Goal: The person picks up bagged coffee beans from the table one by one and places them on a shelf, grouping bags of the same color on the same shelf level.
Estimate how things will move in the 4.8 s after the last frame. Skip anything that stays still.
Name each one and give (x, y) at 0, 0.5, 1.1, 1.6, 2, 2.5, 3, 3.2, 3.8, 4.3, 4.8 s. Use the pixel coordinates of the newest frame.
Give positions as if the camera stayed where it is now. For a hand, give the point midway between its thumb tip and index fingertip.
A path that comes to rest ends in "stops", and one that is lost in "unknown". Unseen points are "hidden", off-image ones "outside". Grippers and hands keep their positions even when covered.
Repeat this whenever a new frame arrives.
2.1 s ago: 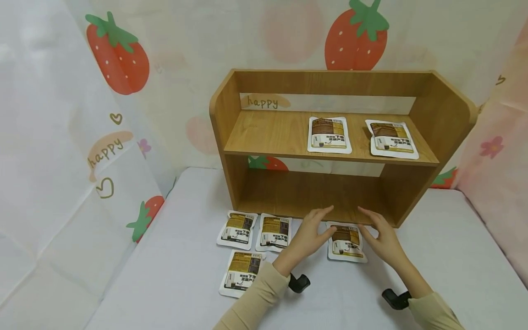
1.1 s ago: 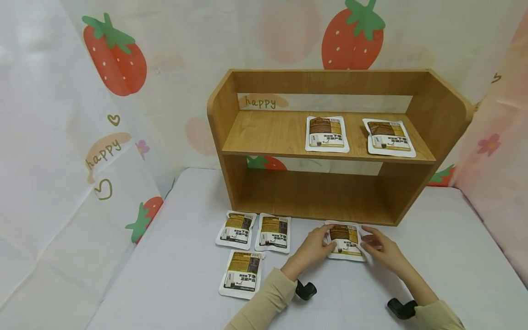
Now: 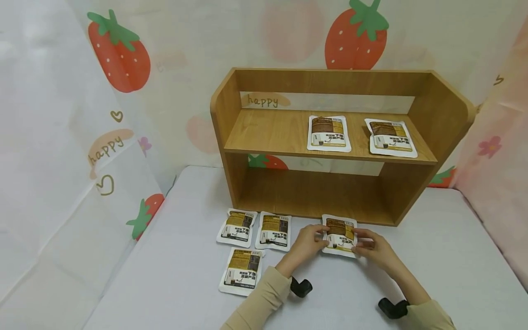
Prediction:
white coffee bag with brown label: (339, 236) (330, 228) (319, 219) (310, 214) (305, 213) (299, 211) (291, 208) (287, 206) (282, 194) (278, 184) (276, 175)
left hand: (322, 230) (313, 225) (302, 217) (295, 213) (289, 213) (283, 213) (276, 211) (274, 210) (268, 202) (264, 193) (261, 185)
right hand: (342, 234) (333, 228) (323, 218) (316, 215) (311, 214) (305, 212) (297, 211) (294, 209) (290, 200) (287, 192) (286, 184)

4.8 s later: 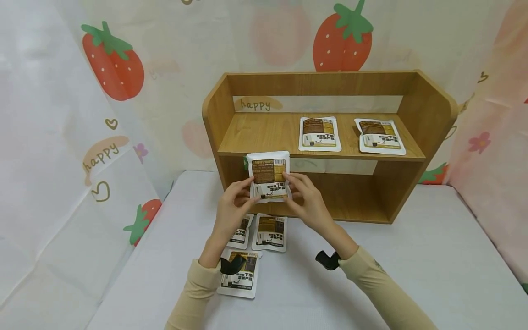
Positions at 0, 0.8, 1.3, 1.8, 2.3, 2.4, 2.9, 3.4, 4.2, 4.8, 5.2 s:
white coffee bag with brown label: (269, 176) (263, 157) (261, 147) (261, 139) (262, 133) stops
left hand: (254, 187) (249, 171) (247, 162) (248, 154) (249, 147) (249, 146) (249, 142) (250, 139) (249, 140) (247, 145) (243, 152)
right hand: (279, 185) (274, 169) (272, 161) (271, 155) (270, 148) (270, 147) (269, 144) (268, 142) (268, 141) (267, 147) (268, 155)

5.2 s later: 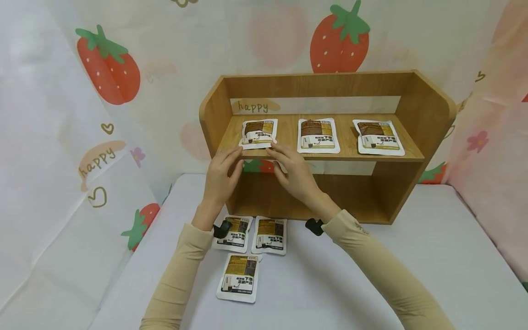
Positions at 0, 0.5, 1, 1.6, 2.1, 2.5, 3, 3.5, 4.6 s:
left hand: (241, 155) (238, 165) (240, 180) (240, 201) (241, 220) (238, 232) (232, 250) (229, 263) (227, 270)
right hand: (266, 157) (265, 168) (266, 182) (266, 198) (264, 216) (264, 231) (261, 249) (254, 264) (248, 279)

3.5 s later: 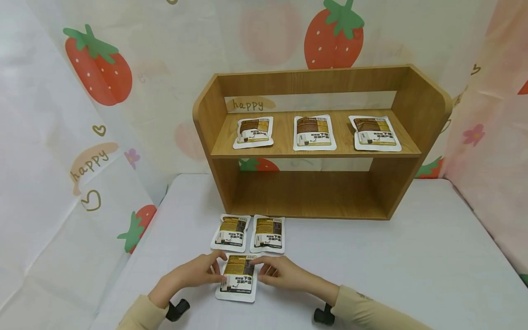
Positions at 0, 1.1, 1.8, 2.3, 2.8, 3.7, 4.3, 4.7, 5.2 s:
white coffee bag with yellow label: (238, 277) (235, 281) (244, 250) (249, 236) (252, 224) (255, 206) (259, 199) stops
left hand: (227, 263) (226, 270) (233, 249) (236, 237) (240, 225) (243, 207) (247, 200) stops
right hand: (252, 264) (247, 279) (254, 253) (258, 239) (261, 227) (264, 211) (266, 204) stops

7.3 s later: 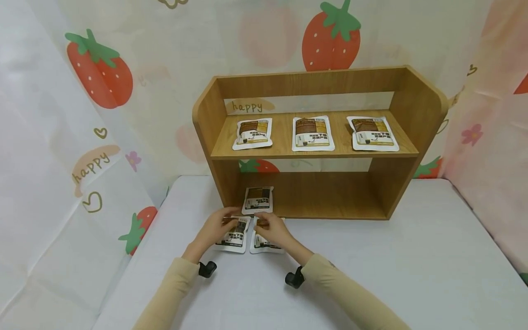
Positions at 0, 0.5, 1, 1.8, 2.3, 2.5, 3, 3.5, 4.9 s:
white coffee bag with yellow label: (233, 235) (233, 235) (232, 233) (232, 234) (235, 234) (239, 233) (248, 229) (258, 224) (290, 222)
left hand: (237, 211) (229, 217) (225, 223) (223, 229) (226, 230) (230, 229) (239, 227) (248, 222) (278, 219)
right hand: (253, 217) (245, 224) (239, 228) (237, 233) (242, 231) (247, 230) (255, 227) (265, 224) (296, 223)

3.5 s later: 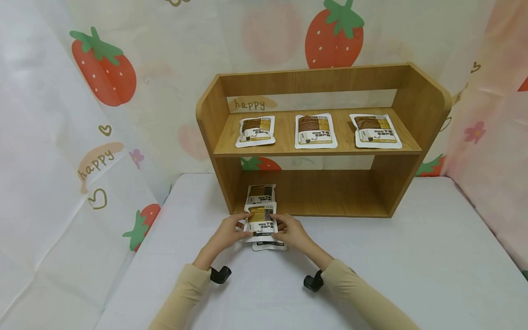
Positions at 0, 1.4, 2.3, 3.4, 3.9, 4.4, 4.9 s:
white coffee bag with yellow label: (261, 222) (292, 219) (306, 214) (309, 199) stops
left hand: (251, 220) (280, 217) (293, 212) (297, 201) (297, 199) (297, 197) (292, 197)
right hand: (267, 221) (298, 221) (311, 216) (313, 201) stops

